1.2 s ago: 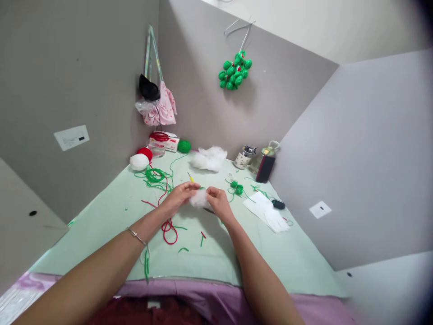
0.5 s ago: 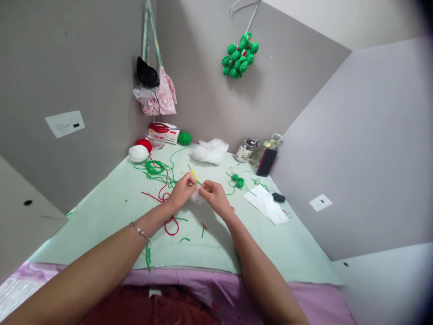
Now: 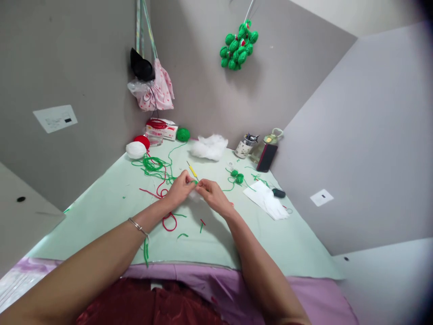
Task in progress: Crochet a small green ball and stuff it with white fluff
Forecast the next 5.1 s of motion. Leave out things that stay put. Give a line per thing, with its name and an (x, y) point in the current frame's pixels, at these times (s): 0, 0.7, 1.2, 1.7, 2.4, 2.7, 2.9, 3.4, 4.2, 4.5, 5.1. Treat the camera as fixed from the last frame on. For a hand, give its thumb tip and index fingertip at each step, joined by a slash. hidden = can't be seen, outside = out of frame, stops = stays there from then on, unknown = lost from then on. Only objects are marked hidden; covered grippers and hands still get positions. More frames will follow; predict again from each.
small tuft of white fluff: (195, 194) (195, 192) (200, 185) (200, 188) (197, 187) (200, 186) (199, 187) (194, 188) (198, 186) (192, 191) (198, 185)
right hand: (197, 187)/(200, 192) (202, 186)/(202, 183) (205, 184)/(207, 188) (202, 187)/(204, 192) (199, 179)/(202, 183) (200, 181)/(206, 190) (202, 182)/(206, 189) (200, 184)/(204, 189) (201, 183)/(207, 189) (198, 187)/(198, 192) (204, 182)/(208, 188)

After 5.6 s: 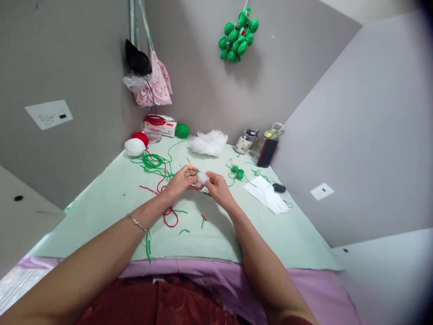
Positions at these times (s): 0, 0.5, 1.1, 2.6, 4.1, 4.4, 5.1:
small tuft of white fluff: (202, 180) (197, 180) (193, 184) (194, 186) (201, 181) hidden hidden
right hand: (201, 180)/(206, 185) (197, 177)/(202, 185) (196, 182)/(196, 188) (199, 181)/(200, 187) (202, 177)/(205, 184) (196, 182)/(198, 188) (196, 183)/(198, 188)

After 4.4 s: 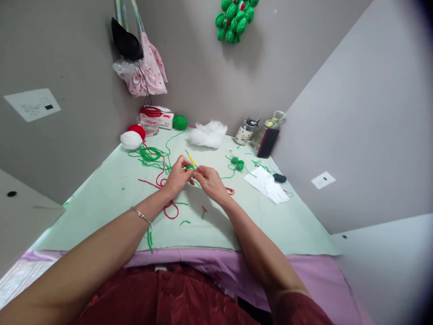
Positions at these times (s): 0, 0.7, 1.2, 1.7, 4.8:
small green crocheted ball: (191, 168) (193, 169) (198, 169) (197, 172) (207, 191)
small tuft of white fluff: hidden hidden hidden (195, 175) (214, 181)
right hand: (195, 174)/(197, 181) (195, 175)/(197, 180) (201, 165)/(201, 169) (196, 172)/(203, 178) (216, 175)/(221, 191)

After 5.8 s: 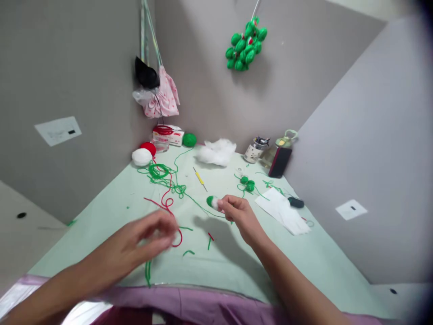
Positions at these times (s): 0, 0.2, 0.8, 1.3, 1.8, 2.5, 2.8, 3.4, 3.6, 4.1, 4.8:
small green crocheted ball: (211, 201) (202, 195) (199, 192) (199, 196) (199, 191) (210, 212) (210, 212) (210, 212) (210, 212) (210, 212) (202, 194)
small tuft of white fluff: (216, 203) (207, 196) hidden hidden hidden hidden hidden hidden hidden hidden hidden
large clump of white fluff: (216, 153) (216, 153) (216, 153) (216, 153) (216, 153) (216, 153) (213, 155) (212, 166) (216, 163) (220, 160) (220, 160)
small tuft of white fluff: hidden hidden hidden hidden hidden hidden hidden hidden (205, 138) (180, 162) (192, 194)
right hand: (215, 200)/(219, 213) (208, 193)/(212, 206) (202, 195)/(202, 207) (202, 204)/(203, 213) (202, 200)/(199, 208) (204, 142)/(207, 138) (208, 144)/(211, 140) (199, 155)/(200, 149) (206, 150)/(209, 145) (215, 213)/(203, 212) (209, 196)/(211, 199)

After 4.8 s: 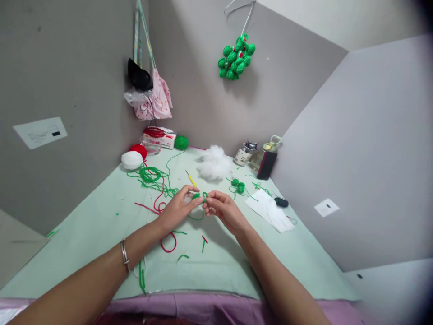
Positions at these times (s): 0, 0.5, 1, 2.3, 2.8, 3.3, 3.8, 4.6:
small tuft of white fluff: (187, 198) (189, 198) (190, 199) (198, 202) (196, 204) (198, 210) (193, 214) (194, 212)
right hand: (205, 199)/(206, 202) (204, 201)/(204, 185) (213, 194)/(215, 202) (199, 203)/(200, 215) (199, 203)/(199, 216) (203, 205)/(206, 215) (196, 209)/(201, 218) (199, 205)/(204, 216)

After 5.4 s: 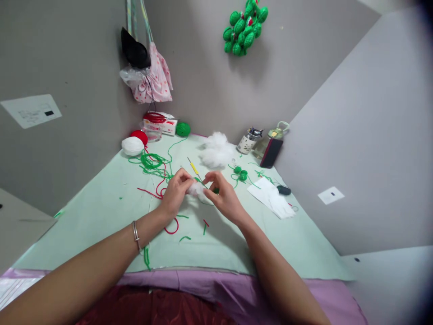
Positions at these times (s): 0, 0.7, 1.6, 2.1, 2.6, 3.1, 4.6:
left hand: (198, 181)/(191, 183) (204, 183)/(201, 181) (199, 187)/(202, 180) (202, 184)/(197, 182) (203, 184)/(196, 183) (198, 183)/(193, 178) (205, 187)/(201, 183)
right hand: (204, 188)/(205, 182) (204, 184)/(210, 193) (200, 181)/(206, 193) (198, 187)/(202, 197) (201, 183)/(206, 194) (198, 189)/(200, 196) (201, 187)/(208, 194)

